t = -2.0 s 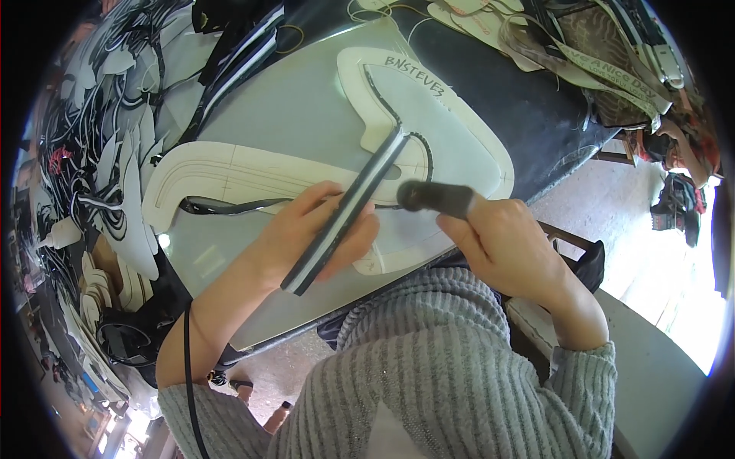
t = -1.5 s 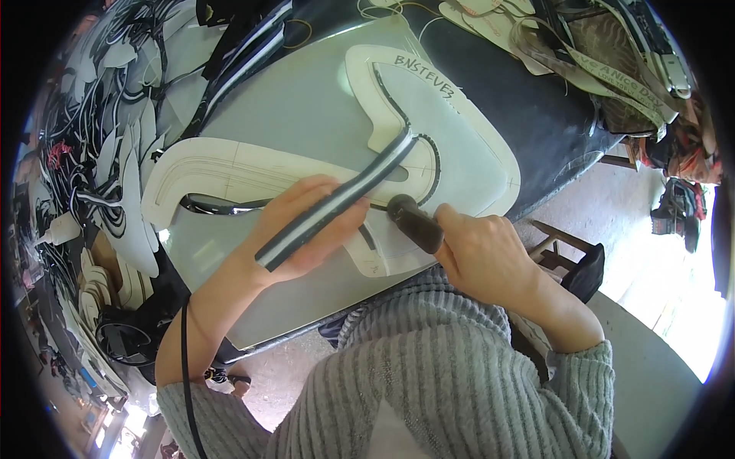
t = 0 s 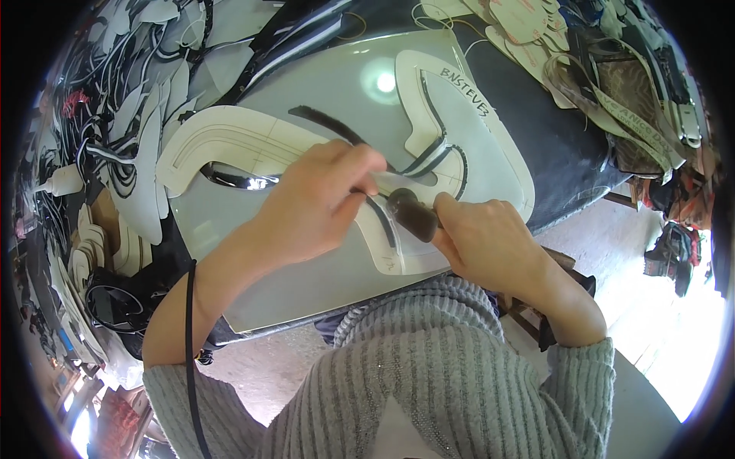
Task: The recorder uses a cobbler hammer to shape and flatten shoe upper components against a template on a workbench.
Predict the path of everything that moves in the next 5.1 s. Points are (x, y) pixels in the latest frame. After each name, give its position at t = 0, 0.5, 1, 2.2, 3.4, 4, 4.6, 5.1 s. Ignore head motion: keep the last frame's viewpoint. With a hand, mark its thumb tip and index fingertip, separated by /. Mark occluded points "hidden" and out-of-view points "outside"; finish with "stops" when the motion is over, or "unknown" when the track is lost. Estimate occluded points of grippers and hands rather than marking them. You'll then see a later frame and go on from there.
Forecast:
cobbler hammer: (418, 218) (414, 206) (405, 191) (526, 264) (341, 189) (355, 179) (327, 187) (351, 183)
cream cardboard template marked BNSTEVE3: (301, 147) (301, 147) (326, 154) (364, 192) (354, 175) stops
white shoe upper with striped trim: (488, 166) (484, 160) (477, 140) (328, 336) (333, 339) (335, 329) (338, 326) (330, 328)
left hand: (355, 198)/(369, 171) (342, 215)/(367, 195) (312, 195)/(324, 172) (334, 201)/(322, 169) (373, 260)/(374, 242) (320, 226)/(313, 208) (339, 246)/(338, 230) (340, 254)/(342, 237)
right hand: (422, 230)/(454, 224) (416, 220)/(447, 211) (421, 204)/(452, 196) (506, 289)/(507, 271) (331, 217)/(347, 193) (358, 196)/(348, 170) (344, 210)/(334, 180) (349, 211)/(350, 189)

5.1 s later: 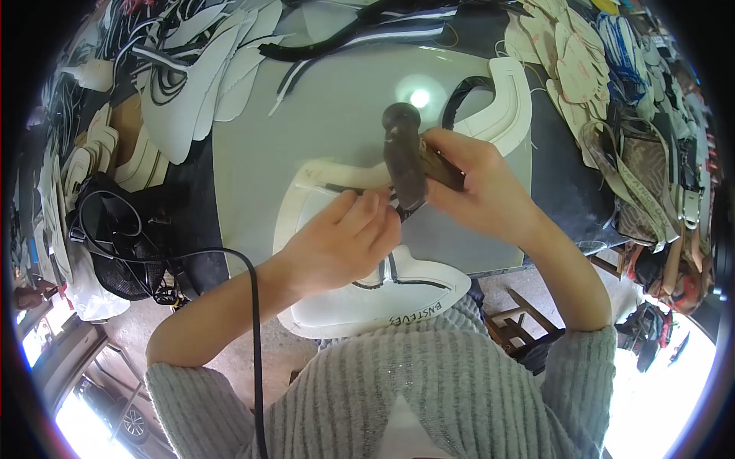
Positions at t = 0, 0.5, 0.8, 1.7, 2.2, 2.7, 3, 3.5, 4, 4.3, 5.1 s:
cobbler hammer: (423, 164) (414, 195) (415, 195) (414, 194) (399, 202) (394, 201) (394, 199) (390, 192) (397, 180) (381, 179) (350, 184)
left hand: (375, 231)/(385, 214) (378, 234)/(382, 209) (369, 225)/(378, 204) (353, 219)/(365, 201) (352, 218)/(364, 201) (342, 216)/(354, 195) (341, 211)/(342, 189) (337, 211)/(342, 194) (328, 210)/(334, 194) (328, 209)/(333, 197) (316, 210)/(320, 193)
right hand: (414, 188)/(418, 170) (416, 205)/(446, 201) (420, 207)/(450, 204) (414, 210)/(435, 203) (401, 215)/(431, 211) (397, 217)/(426, 210) (397, 215)/(427, 211) (392, 209)/(419, 205) (384, 202)/(412, 193) (372, 203)/(409, 201) (351, 195)/(384, 187)

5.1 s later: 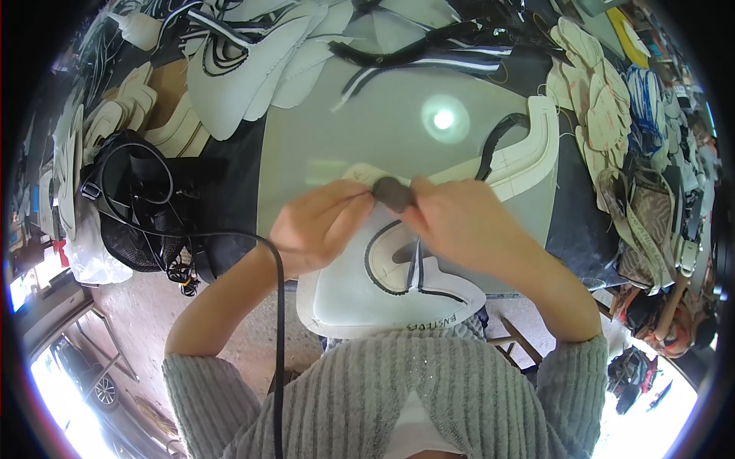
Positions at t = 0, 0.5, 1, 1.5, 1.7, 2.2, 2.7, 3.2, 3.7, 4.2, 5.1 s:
cobbler hammer: (396, 195) (400, 180) (411, 191) (463, 258) (462, 252) (456, 258) (478, 234) (469, 242) (465, 234) (479, 226) (574, 307)
white shoe upper with striped trim: (354, 298) (357, 302) (355, 296) (345, 263) (341, 270) (153, 72) (241, 66) (237, 91) stops
left hand: (357, 213)/(365, 198) (349, 212)/(357, 205) (351, 208)/(352, 201) (423, 290)/(433, 281) (403, 305)/(417, 301) (200, 43)/(145, 40) (204, 74)/(180, 64) (256, 17)/(234, 8) outside unknown
right hand: (397, 206)/(425, 203) (388, 203)/(418, 199) (409, 205)/(442, 196) (452, 272)/(481, 262) (444, 268)/(479, 254) (439, 271)/(474, 259) (466, 244)/(486, 243) (457, 249)/(481, 247) (456, 244)/(477, 240) (469, 237)/(482, 230) (630, 284)/(636, 254)

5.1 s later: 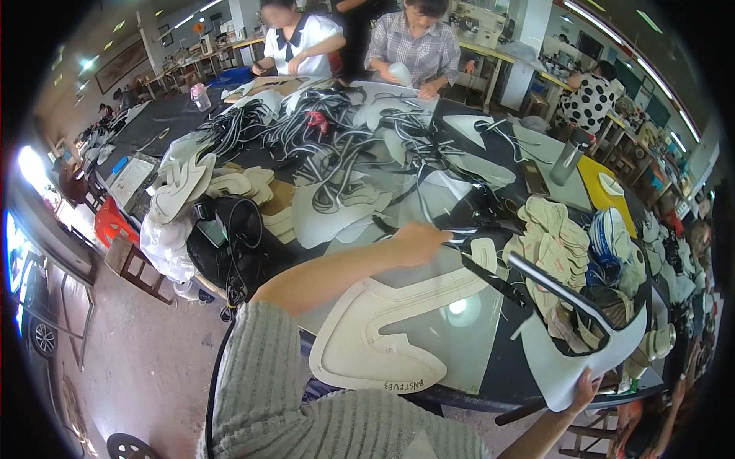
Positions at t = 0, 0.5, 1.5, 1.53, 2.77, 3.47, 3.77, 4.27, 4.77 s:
cobbler hammer: (528, 409) (503, 430) (507, 388) (505, 384) (478, 327) (459, 264) (454, 265) (455, 268) (467, 295)
cream cardboard template marked BNSTEVE3: (385, 301) (401, 302) (398, 272) (396, 277) (393, 272) (393, 272) (393, 272) (395, 277) (394, 281)
white shoe upper with striped trim: (563, 361) (544, 396) (572, 330) (570, 325) (407, 333) (404, 325) (401, 327) (413, 329) (413, 340)
left hand: (433, 251)/(445, 242) (456, 286)/(467, 250) (423, 309)/(432, 278) (422, 337)/(437, 307) (383, 288)/(393, 280) (379, 287)/(380, 255) (378, 287)/(380, 258) (402, 342)/(410, 308) (389, 365)/(407, 340)
right hand: (580, 373)/(588, 352) (565, 406)/(571, 380) (581, 356)/(572, 337) (580, 347)/(570, 328) (459, 308)/(468, 305) (443, 284)/(451, 268) (442, 284)/(448, 267) (442, 287)/(449, 272) (451, 307)/(463, 293)

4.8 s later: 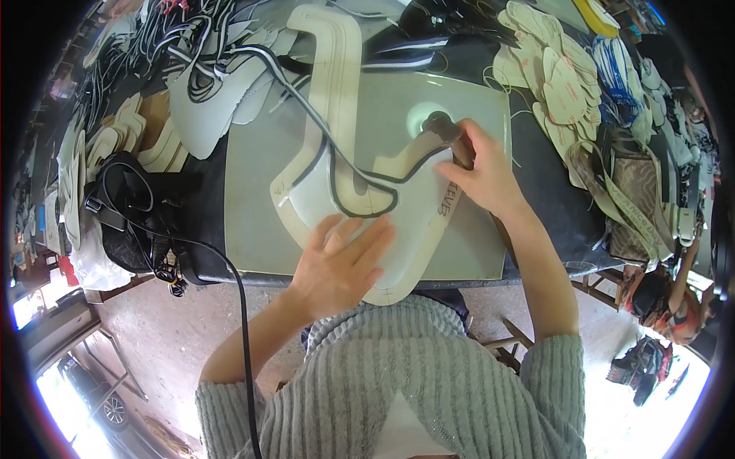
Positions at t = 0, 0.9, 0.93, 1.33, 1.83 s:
cobbler hammer: (457, 142) (460, 148) (460, 147) (461, 146) (477, 153)
white shoe upper with striped trim: (396, 229) (410, 223) (411, 222) (416, 219) (389, 238)
left hand: (375, 272)/(388, 233) (385, 241)/(401, 207) (385, 241)/(401, 207) (388, 241)/(406, 208) (356, 240)/(349, 206)
right hand: (438, 166)/(451, 140) (441, 167)/(461, 136) (441, 166)/(462, 134) (445, 168)/(460, 131) (454, 171)/(463, 137)

